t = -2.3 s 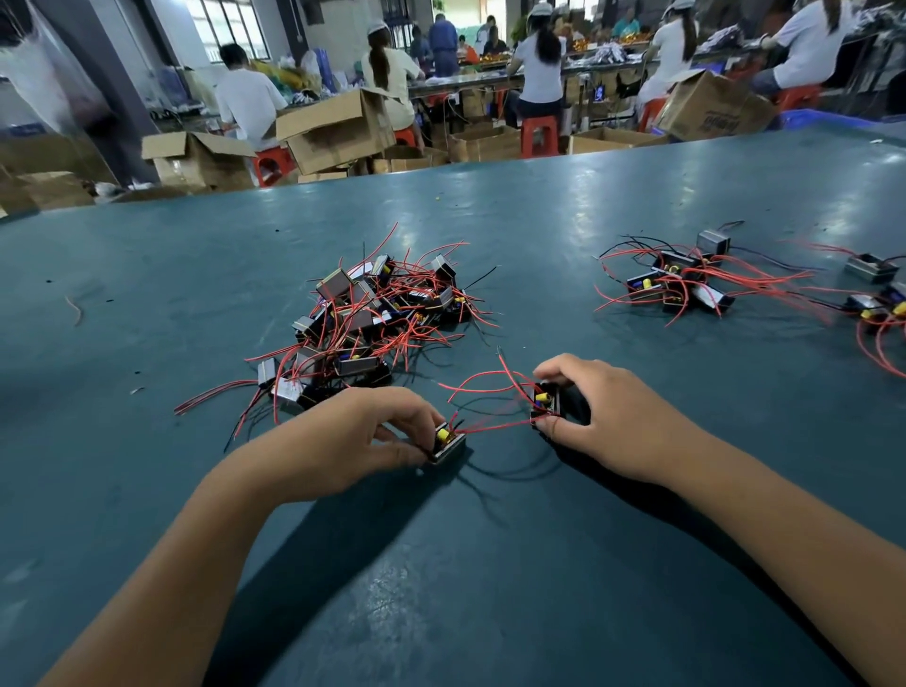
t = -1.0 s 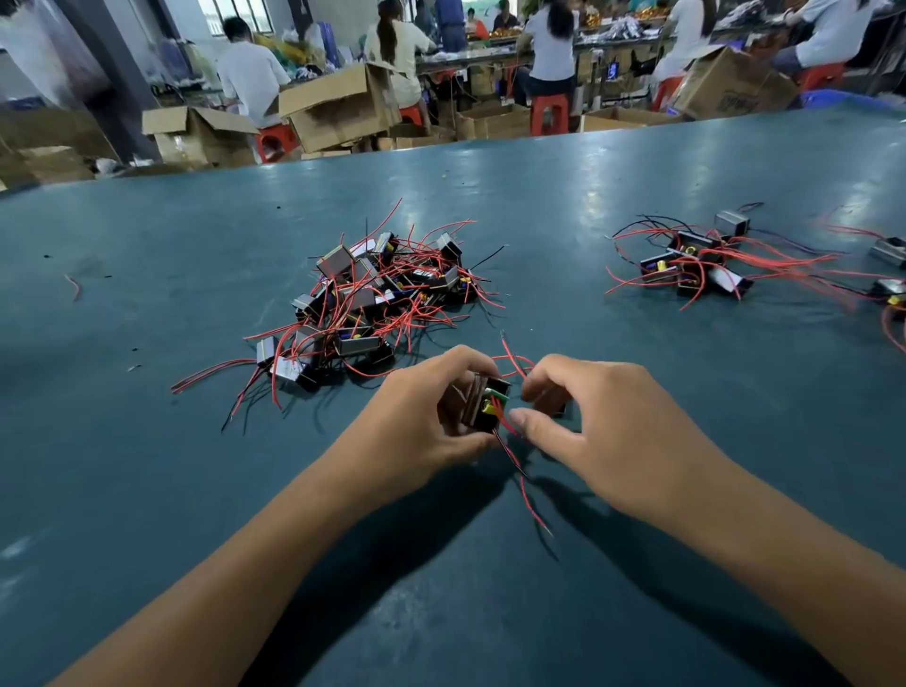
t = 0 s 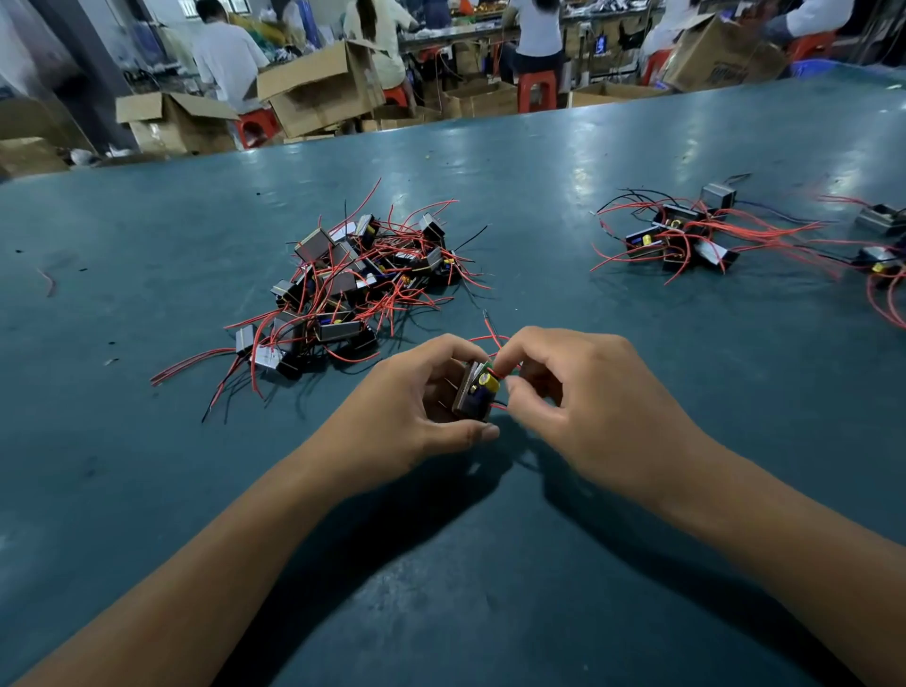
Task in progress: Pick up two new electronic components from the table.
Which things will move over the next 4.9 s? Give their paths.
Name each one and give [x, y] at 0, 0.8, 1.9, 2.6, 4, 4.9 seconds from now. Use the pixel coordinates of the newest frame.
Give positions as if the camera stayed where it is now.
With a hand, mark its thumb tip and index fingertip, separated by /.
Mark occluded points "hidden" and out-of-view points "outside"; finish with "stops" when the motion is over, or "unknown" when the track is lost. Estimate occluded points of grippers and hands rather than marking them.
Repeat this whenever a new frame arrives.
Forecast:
small black electronic module with red and black wires: [476, 391] [488, 399] [462, 359] [490, 380] [490, 373] [429, 361]
left hand: [498, 430]/[492, 369] [487, 402]/[507, 374] [459, 358]/[490, 342] [464, 387]/[518, 345] [488, 369]/[504, 353] [435, 356]/[448, 333]
right hand: [511, 378]/[499, 378] [493, 387]/[503, 365] [563, 293]/[559, 300] [491, 393]/[489, 405] [482, 406]/[466, 386] [566, 345]/[540, 332]

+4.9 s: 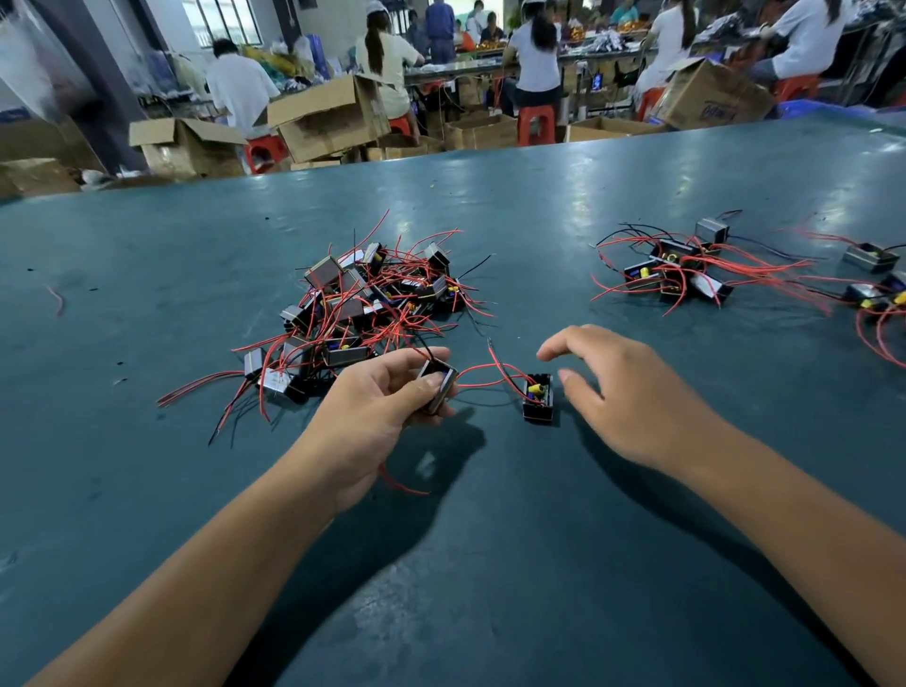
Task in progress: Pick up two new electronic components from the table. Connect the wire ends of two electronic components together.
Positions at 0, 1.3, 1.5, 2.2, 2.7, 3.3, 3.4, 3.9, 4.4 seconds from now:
small black electronic module with red and black wires: [433, 385] [441, 407] [441, 403] [443, 406] [443, 392] [436, 392] [441, 397] [450, 406] [447, 407]
small black electronic module with red and black wires: [538, 398] [543, 435] [537, 401] [532, 380] [538, 363] [548, 357] [549, 358] [535, 370] [528, 371]
left hand: [439, 381]/[451, 358] [442, 406]/[451, 393] [439, 405]/[449, 392] [446, 407]/[453, 394] [446, 389]/[457, 369] [441, 393]/[446, 377] [445, 396]/[448, 373] [453, 396]/[455, 390] [451, 421]/[448, 401]
right hand: [565, 372]/[540, 359] [535, 436]/[555, 419] [534, 403]/[537, 403] [536, 382]/[522, 389] [551, 353]/[519, 370] [548, 353]/[534, 362] [549, 352]/[532, 362] [534, 368]/[520, 372] [532, 376]/[504, 381]

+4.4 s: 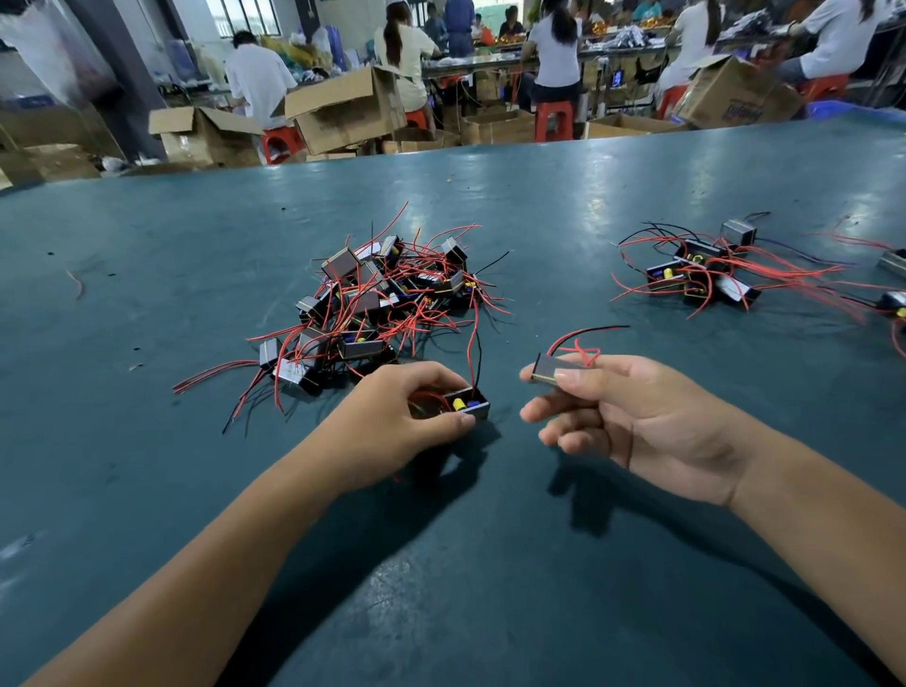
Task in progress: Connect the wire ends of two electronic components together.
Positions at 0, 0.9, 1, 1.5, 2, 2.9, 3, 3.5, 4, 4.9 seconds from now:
small black electronic module with red and black wires: [555, 371] [529, 432] [530, 431] [527, 420] [525, 409] [522, 447] [523, 446] [528, 442] [530, 439] [529, 448]
left hand: [469, 419]/[465, 399] [512, 424]/[494, 425] [518, 421]/[491, 423] [511, 411]/[497, 418] [513, 419]/[504, 391] [497, 433]/[494, 438] [494, 434]/[489, 439] [507, 432]/[505, 431] [499, 433]/[507, 430] [479, 403]/[477, 417]
right hand: [557, 376]/[525, 381] [524, 436]/[507, 442] [528, 435]/[507, 438] [540, 416]/[505, 418] [544, 402]/[514, 387] [541, 425]/[553, 427] [548, 426]/[557, 412] [552, 405]/[569, 368] [557, 381]/[524, 329] [513, 473]/[509, 389]

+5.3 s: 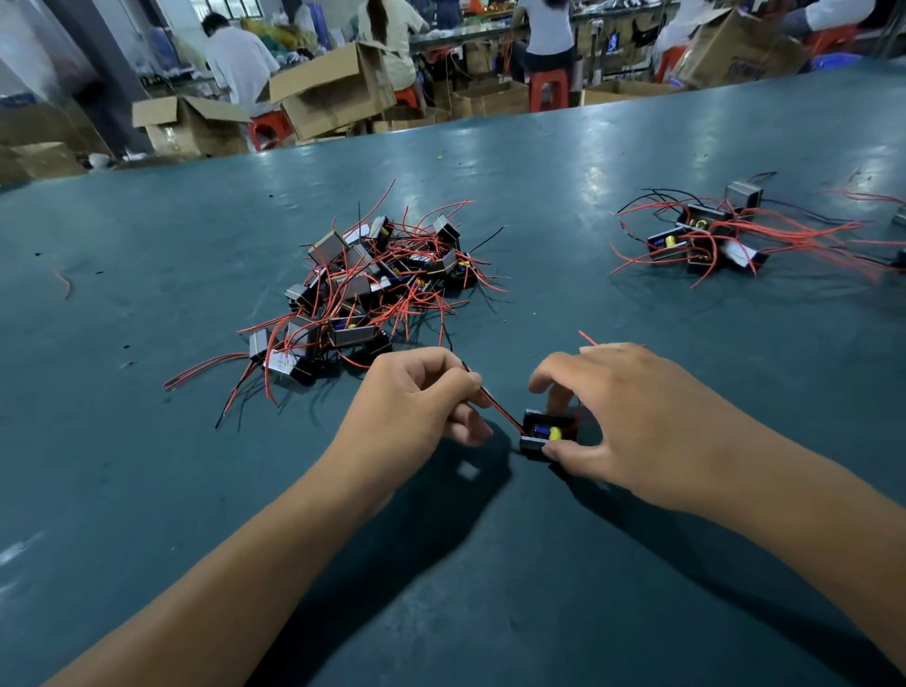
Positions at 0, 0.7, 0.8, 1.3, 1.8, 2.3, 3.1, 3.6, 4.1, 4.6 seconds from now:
small black electronic module with red and black wires: [548, 433] [559, 416] [562, 413] [559, 427] [540, 440] [540, 440] [539, 450] stops
left hand: [471, 380]/[468, 406] [507, 386]/[504, 395] [508, 384]/[506, 392] [498, 378]/[498, 384] [468, 378]/[472, 391] [497, 381]/[491, 384] [467, 352]/[465, 379] [477, 363]/[497, 333] [521, 379]/[520, 374] [486, 361]/[483, 367]
right hand: [530, 438]/[522, 385] [510, 395]/[521, 406] [509, 397]/[525, 405] [519, 439]/[510, 372] [509, 413]/[519, 399] [503, 395]/[506, 397] [495, 403]/[504, 417] [491, 410]/[496, 425] [501, 414]/[501, 426] [502, 389]/[509, 403]

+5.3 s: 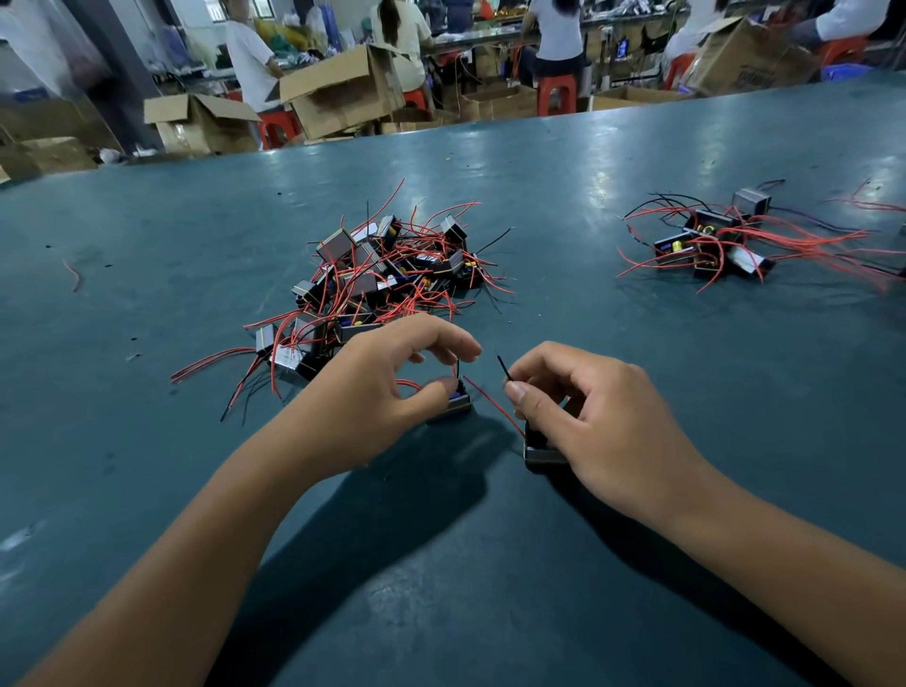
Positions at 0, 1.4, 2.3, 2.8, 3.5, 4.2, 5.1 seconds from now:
small black electronic module with red and black wires: [453, 399] [452, 402] [467, 446] [462, 437] [469, 436] [462, 434] [454, 449]
small black electronic module with red and black wires: [546, 448] [581, 416] [578, 442] [562, 451] [555, 427] [558, 418] [560, 406]
left hand: [453, 380]/[476, 356] [446, 387]/[458, 378] [498, 406]/[496, 396] [527, 432]/[518, 419] [532, 443]/[528, 430] [499, 441]/[530, 384] [479, 401]/[476, 401]
right hand: [511, 385]/[514, 399] [548, 385]/[551, 388] [557, 404]/[531, 412] [562, 476]/[535, 433] [558, 447]/[559, 416] [552, 434]/[547, 405] [593, 315]/[594, 311]

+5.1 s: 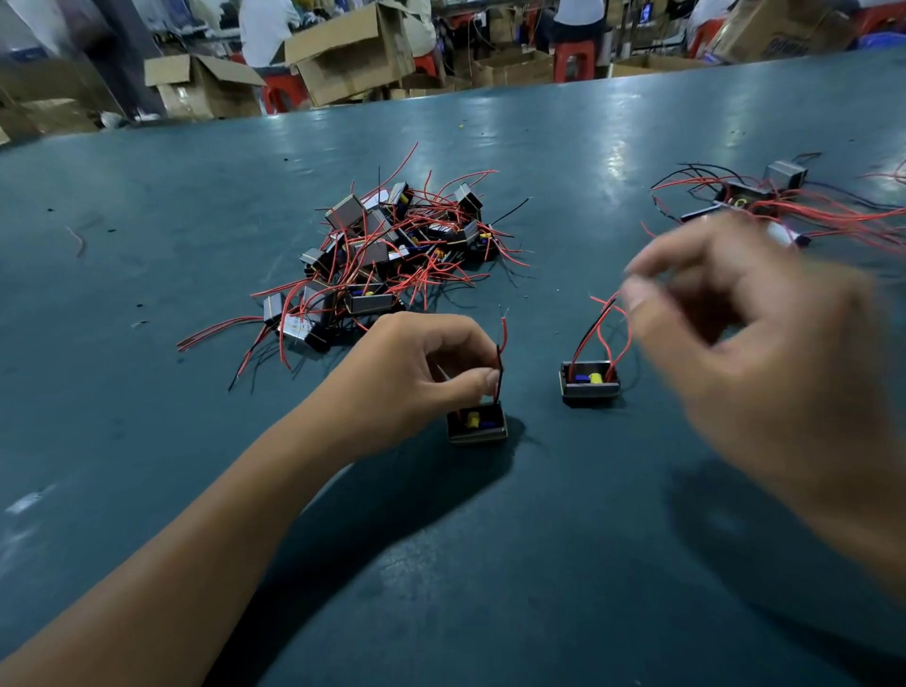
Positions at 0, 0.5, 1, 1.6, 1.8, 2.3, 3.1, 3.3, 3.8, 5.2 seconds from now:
small black electronic module with red and black wires: [477, 424] [497, 441] [502, 438] [504, 435] [508, 443] [518, 445] [482, 404] [480, 401] hidden hidden
small black electronic module with red and black wires: [589, 381] [589, 381] [589, 381] [589, 381] [589, 381] [589, 381] [589, 381] [589, 381] [589, 381] [546, 395]
left hand: [497, 376]/[494, 376] [505, 388]/[499, 385] [494, 389]/[488, 389] [503, 412]/[518, 399] [512, 422]/[530, 409] [513, 431]/[522, 396] [509, 419]/[504, 386] [518, 406]/[507, 378] [548, 372]/[535, 377] [534, 349]/[530, 356]
right hand: [629, 285]/[630, 281] [512, 408]/[522, 411] [542, 408]/[544, 419] [535, 388]/[541, 409] [527, 388]/[539, 408] [556, 384]/[554, 388] [573, 370]/[586, 373] [562, 373]/[582, 378] [646, 279]/[650, 293] [563, 339]/[562, 343]

